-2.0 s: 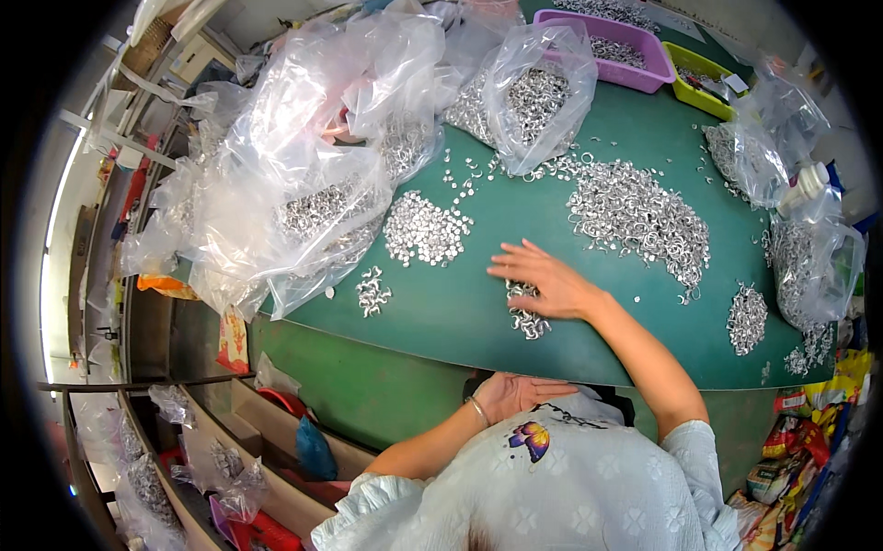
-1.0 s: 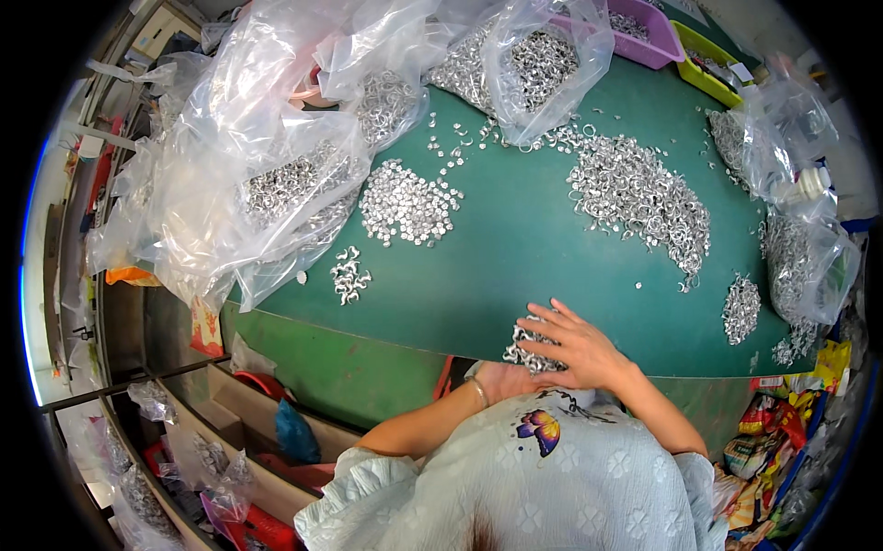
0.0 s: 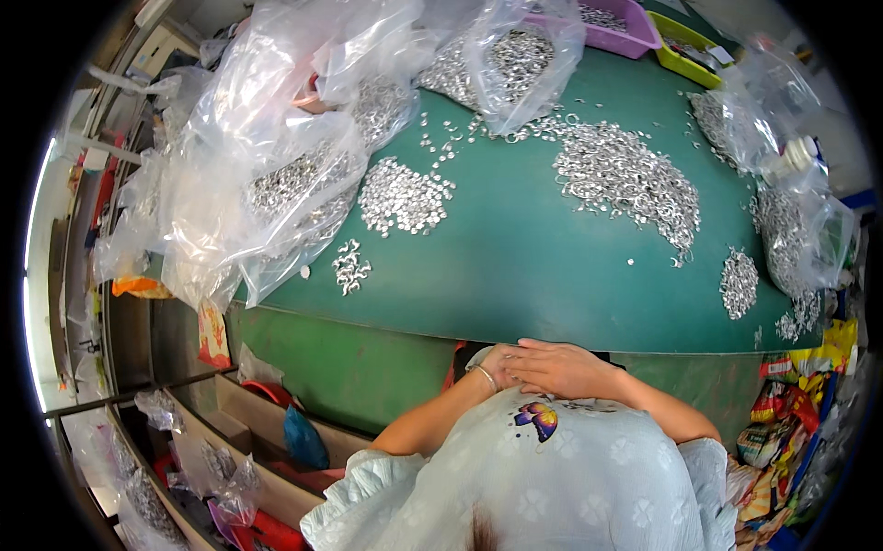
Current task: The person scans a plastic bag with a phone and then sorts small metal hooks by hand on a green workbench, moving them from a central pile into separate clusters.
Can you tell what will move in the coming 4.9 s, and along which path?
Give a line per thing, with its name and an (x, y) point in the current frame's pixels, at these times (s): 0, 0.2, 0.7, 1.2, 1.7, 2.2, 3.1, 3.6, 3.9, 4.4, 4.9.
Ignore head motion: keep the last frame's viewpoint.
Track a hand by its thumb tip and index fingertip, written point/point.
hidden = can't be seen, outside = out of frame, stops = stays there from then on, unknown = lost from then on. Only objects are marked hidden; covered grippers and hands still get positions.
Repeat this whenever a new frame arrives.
handful of silver metal hooks: (530, 361) (534, 362) (544, 365) (779, 241) hidden hidden hidden hidden hidden hidden hidden
left hand: (515, 335)/(535, 346) (525, 337)/(544, 347) (548, 335)/(570, 341) (792, 216)/(799, 219) (827, 203)/(820, 204) (850, 197)/(850, 190) (558, 248)/(582, 222) (576, 228)/(601, 214) (604, 169)/(615, 156) (612, 163)/(624, 148) (585, 304)/(599, 288)
right hand: (523, 395)/(507, 374) (516, 403)/(501, 385) (645, 323)/(655, 304) (656, 302)/(676, 288) (652, 303)/(676, 293) (661, 305)/(676, 293) (611, 281)/(615, 254) (637, 187)/(639, 183) (594, 284)/(597, 277) (651, 175)/(654, 170) (630, 244)/(636, 227)

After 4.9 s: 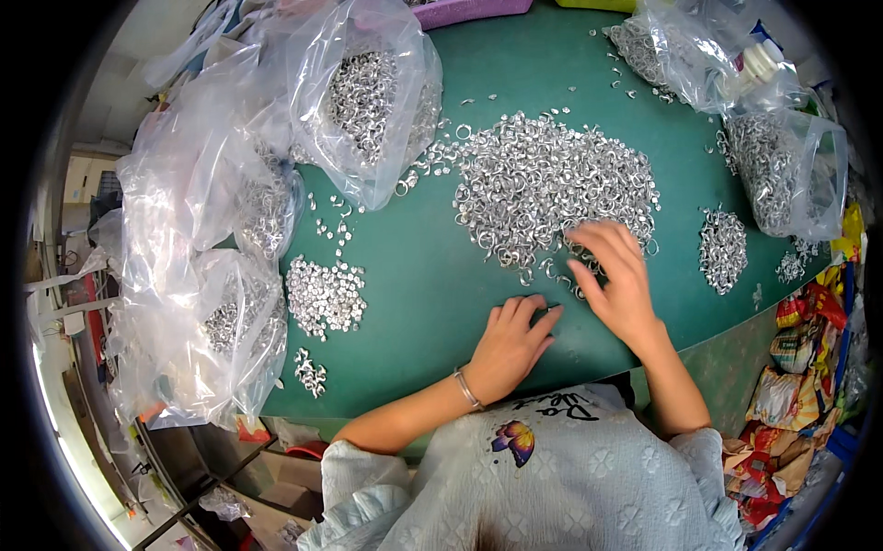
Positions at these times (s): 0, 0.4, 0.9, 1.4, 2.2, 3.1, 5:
left hand: (542, 337)/(554, 317) (510, 349)/(526, 332) (481, 220)/(490, 196) (535, 346)/(546, 326) (494, 223)/(508, 201) (466, 183)/(471, 174) (509, 212)/(515, 202)
right hand: (575, 263)/(575, 243) (592, 248)/(590, 235) (555, 289)/(559, 283) (585, 233)/(584, 221) (518, 203)/(509, 169) (532, 148)/(531, 139) (564, 255)/(558, 237)

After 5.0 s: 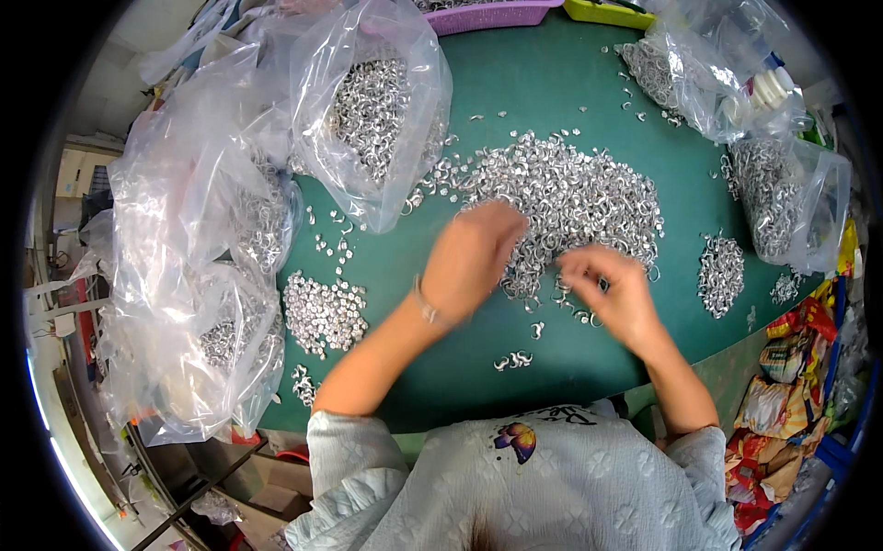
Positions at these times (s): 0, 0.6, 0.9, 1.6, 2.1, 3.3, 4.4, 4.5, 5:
left hand: (514, 235)/(521, 225) (520, 373)/(538, 355) (481, 361)/(495, 345) (502, 302)/(509, 286) (510, 368)/(518, 349) (480, 352)/(497, 338) (528, 273)/(546, 249) (566, 226)/(587, 199) (570, 202)/(575, 184)
right hand: (567, 280)/(562, 262) (550, 280)/(540, 250) (554, 249)/(547, 229) (563, 292)/(569, 292) (536, 255)/(534, 218) (573, 250)/(570, 239) (544, 321)/(552, 287) (560, 316)/(561, 300) (624, 202)/(632, 194)

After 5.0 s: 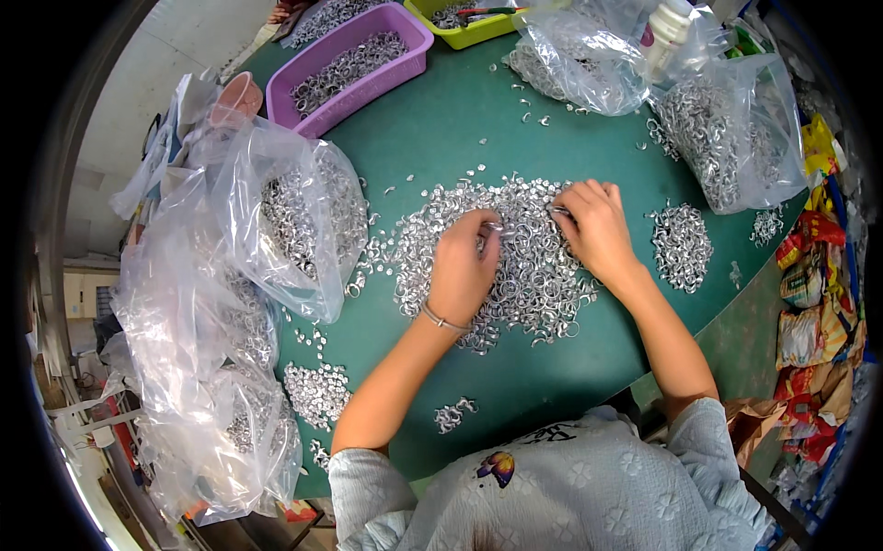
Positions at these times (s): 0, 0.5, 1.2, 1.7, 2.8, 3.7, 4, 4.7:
left hand: (496, 238)/(494, 220) (459, 258)/(481, 225) (483, 264)/(484, 246) (457, 249)/(461, 238) (504, 403)/(506, 388) (551, 312)/(558, 297) (549, 312)/(555, 302) (530, 322)/(537, 313)
right hand: (555, 215)/(559, 206) (564, 244)/(564, 239) (562, 260)/(545, 251) (564, 258)/(567, 239) (554, 311)/(561, 303) (595, 308)/(595, 301) (581, 324)/(586, 312) (584, 336)/(588, 327)

